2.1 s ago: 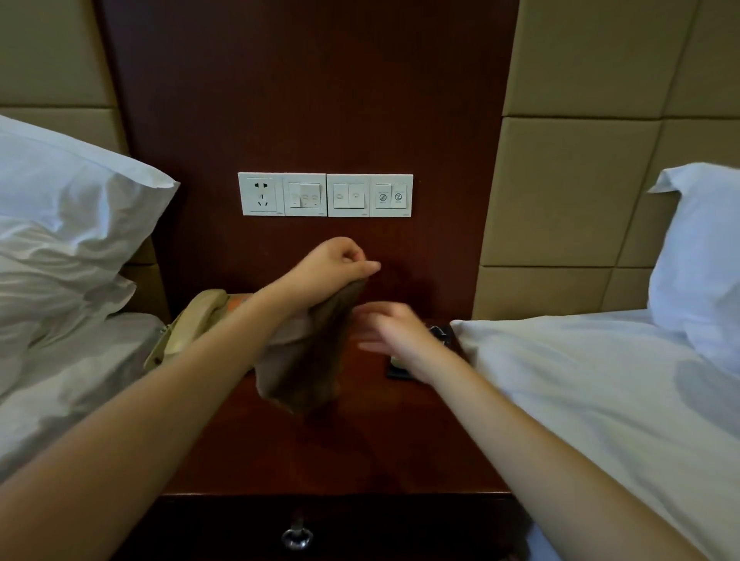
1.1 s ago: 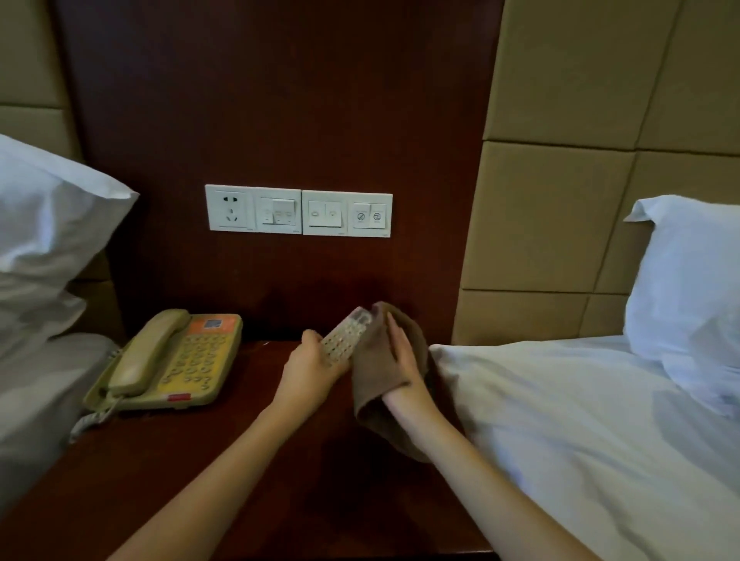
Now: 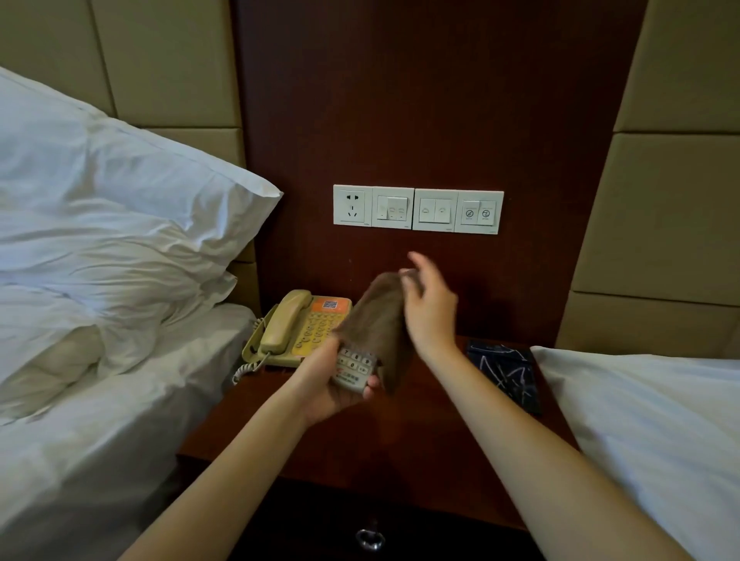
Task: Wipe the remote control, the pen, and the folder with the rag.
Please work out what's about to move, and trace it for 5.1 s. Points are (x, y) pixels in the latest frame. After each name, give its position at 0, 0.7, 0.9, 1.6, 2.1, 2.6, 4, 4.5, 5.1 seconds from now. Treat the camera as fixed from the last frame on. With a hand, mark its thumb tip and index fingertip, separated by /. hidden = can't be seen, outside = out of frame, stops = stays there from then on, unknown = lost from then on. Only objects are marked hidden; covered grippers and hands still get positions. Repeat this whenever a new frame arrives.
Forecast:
brown rag: (379, 324) (368, 329) (412, 381) (380, 371) (407, 292) (428, 335) (439, 349) (427, 332) (439, 332)
white remote control: (356, 362) (367, 304) (380, 352) (360, 330) (391, 341) (391, 328) (400, 325) (396, 317) (395, 319)
left hand: (346, 326)/(377, 350) (345, 310)/(384, 323) (365, 327)/(397, 346) (340, 318)/(379, 327) (412, 355)/(383, 324) (412, 356)/(379, 318) (393, 305)/(417, 311) (387, 290)/(416, 294) (396, 293)/(411, 283)
right hand: (410, 274)/(416, 249) (354, 364)/(352, 361) (390, 308)/(391, 315) (366, 403)/(349, 398) (402, 274)/(393, 266) (423, 302)/(416, 296) (416, 265)/(413, 259) (406, 269)/(399, 254) (414, 255)/(404, 248)

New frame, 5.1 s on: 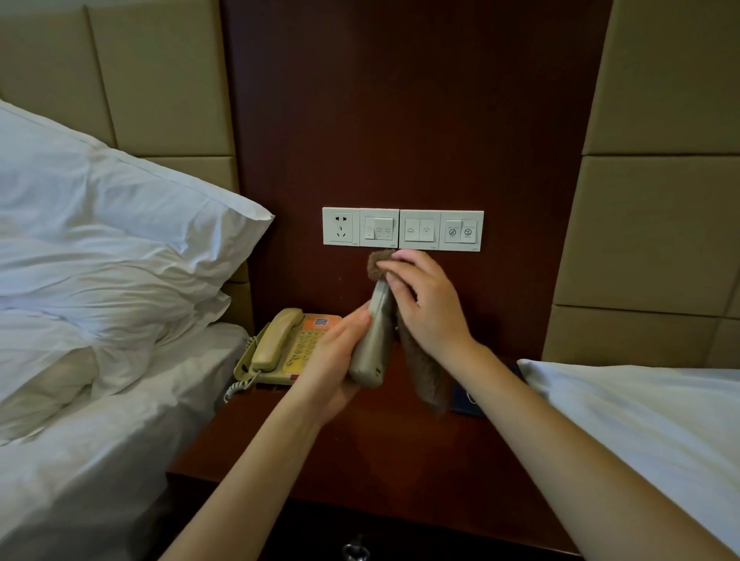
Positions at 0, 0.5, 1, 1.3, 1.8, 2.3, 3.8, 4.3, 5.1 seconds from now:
brown rag: (416, 347) (377, 342) (366, 397) (380, 395) (383, 397) (388, 396) (391, 390) (403, 375) (408, 417)
white remote control: (373, 335) (364, 340) (334, 305) (335, 325) (346, 329) (342, 345) (367, 373) (369, 347) (388, 373)
left hand: (374, 311)/(389, 300) (342, 304)/(375, 302) (341, 304)/(360, 309) (332, 315)/(361, 312) (346, 318)/(371, 316) (350, 311)/(381, 321) (400, 378)/(389, 354) (386, 385)/(372, 331) (397, 402)/(393, 354)
right hand: (390, 274)/(382, 267) (370, 315)/(364, 293) (362, 335)/(352, 313) (375, 359)/(366, 330) (381, 353)/(371, 322) (372, 358)/(359, 331) (383, 312)/(369, 295) (390, 291)/(366, 290) (396, 319)/(379, 312)

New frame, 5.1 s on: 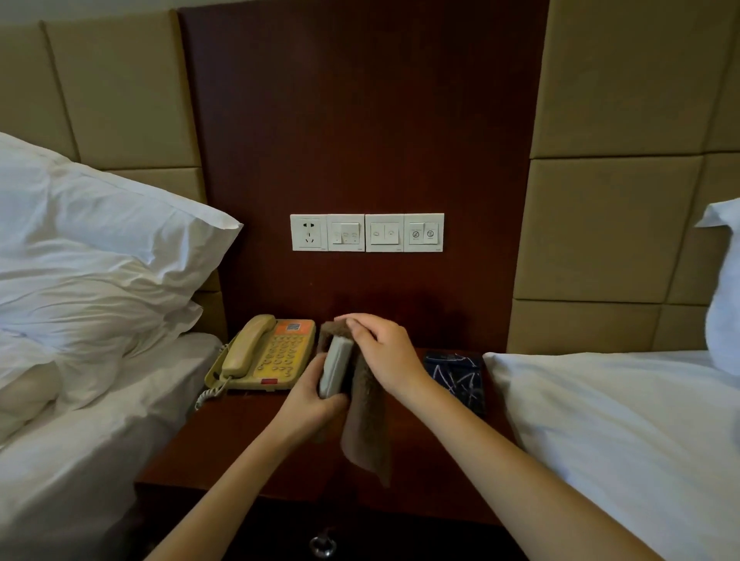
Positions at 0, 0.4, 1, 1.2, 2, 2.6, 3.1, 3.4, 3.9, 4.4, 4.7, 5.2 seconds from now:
brown rag: (365, 411) (427, 414) (434, 459) (437, 450) (422, 422) (351, 329) (347, 306) (357, 295) (355, 355) (358, 405) (347, 340) (334, 308)
white remote control: (335, 368) (343, 393) (334, 403) (334, 404) stops
black pen: hidden hidden hidden hidden (444, 379) (349, 290) (320, 289) (328, 269) (350, 295) (425, 270) (394, 294) (350, 333)
left hand: (354, 396)/(349, 351) (355, 390)/(350, 392) (336, 386)/(328, 394) (331, 386)/(319, 388) (406, 368)/(403, 374) (334, 314)/(361, 326) (332, 295)/(347, 300) (344, 287)/(360, 288) (354, 324)/(365, 326) (353, 371)/(366, 373) (328, 316)/(347, 311) (331, 295)/(347, 291)
right hand: (350, 318)/(337, 313) (427, 344)/(418, 342) (392, 391)/(401, 391) (436, 368)/(443, 380) (450, 382)/(456, 387) (364, 327)/(362, 334) (337, 335)/(339, 340) (345, 317)/(347, 314) (346, 288)/(347, 305) (419, 238)/(411, 246) (374, 289)/(373, 307) (343, 325)/(347, 282)

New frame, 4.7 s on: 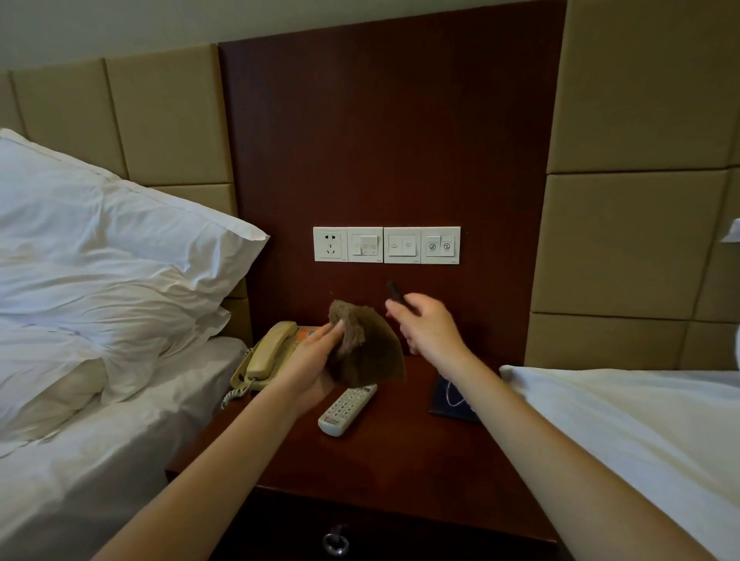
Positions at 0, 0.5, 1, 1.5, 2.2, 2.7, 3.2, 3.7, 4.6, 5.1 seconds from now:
brown rag: (363, 346) (352, 316) (333, 319) (330, 345) (346, 354) (369, 380) (357, 389) (356, 360) (475, 358) (489, 404)
black pen: (408, 304) (366, 340) (359, 339) (357, 350) (368, 348) (403, 365) (402, 391) (399, 435) (408, 451) (408, 451)
left hand: (346, 323)/(364, 319) (349, 303)/(364, 301) (322, 303)/(326, 297) (337, 340)/(333, 329) (345, 357)/(346, 337) (367, 376)/(370, 363) (349, 390)/(354, 375) (335, 330)/(344, 329) (460, 348)/(481, 357) (431, 388)/(429, 395)
right hand: (389, 298)/(388, 316) (360, 332)/(364, 292) (355, 343)/(356, 312) (350, 356)/(349, 350) (368, 342)/(372, 354) (411, 344)/(420, 377) (430, 377)/(434, 410) (401, 436)/(415, 444) (476, 346)/(474, 354) (494, 396)/(495, 392)

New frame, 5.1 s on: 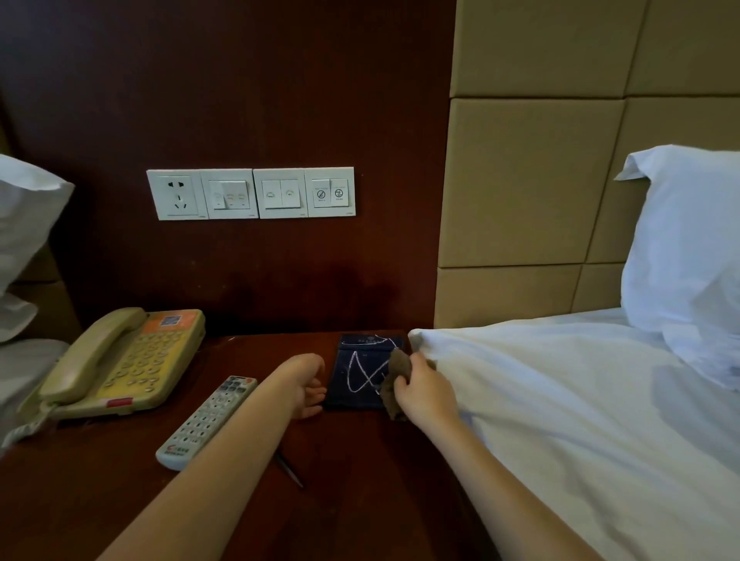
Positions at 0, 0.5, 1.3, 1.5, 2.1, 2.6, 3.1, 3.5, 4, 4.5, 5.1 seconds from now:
brown rag: (395, 382) (368, 361) (362, 307) (296, 352) (339, 277) (331, 250) (351, 265) (339, 283) (380, 306) (370, 275) (422, 235)
dark blue folder: (365, 371) (361, 338) (344, 371) (333, 334) (355, 371) (401, 392) (356, 376) (354, 354) (352, 355) (337, 312) (336, 331)
left hand: (325, 374)/(324, 382) (328, 370)/(337, 362) (300, 388)/(315, 377) (282, 381)/(304, 360) (295, 373)/(321, 359) (316, 378)/(336, 369) (289, 367)/(312, 359) (288, 367)/(313, 362) (277, 367)/(303, 354) (266, 337)/(293, 326) (262, 359)/(290, 340)
right hand: (400, 373)/(402, 367) (362, 382)/(348, 372) (377, 336)/(365, 323) (299, 388)/(285, 371) (372, 299)/(347, 279) (336, 280)/(326, 245) (328, 304)/(323, 267) (329, 326)/(319, 288) (387, 336)/(383, 299) (389, 318)/(369, 281) (420, 253)/(421, 218)

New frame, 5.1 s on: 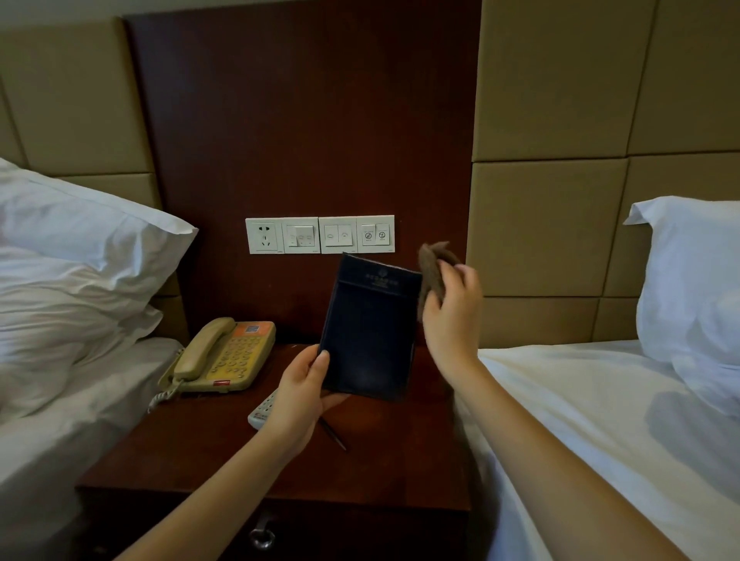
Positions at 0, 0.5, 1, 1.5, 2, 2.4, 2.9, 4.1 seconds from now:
brown rag: (434, 273) (359, 305) (392, 299) (382, 288) (376, 290) (435, 300) (433, 294) (363, 302)
dark blue folder: (370, 327) (371, 309) (363, 301) (377, 319) (387, 335) (386, 328) (371, 346) (354, 304)
left hand: (326, 349)/(343, 339) (328, 319)/(350, 310) (315, 318)/(339, 314) (332, 326)/(358, 323) (339, 328)/(364, 330) (391, 363)/(384, 321) (323, 329)/(342, 325) (318, 291)/(328, 280)
right hand: (432, 285)/(434, 261) (357, 332)/(343, 308) (412, 324)/(394, 304) (386, 319)/(373, 292) (375, 313)/(372, 285) (406, 311)/(410, 300) (423, 291)/(409, 300) (352, 337)/(344, 323)

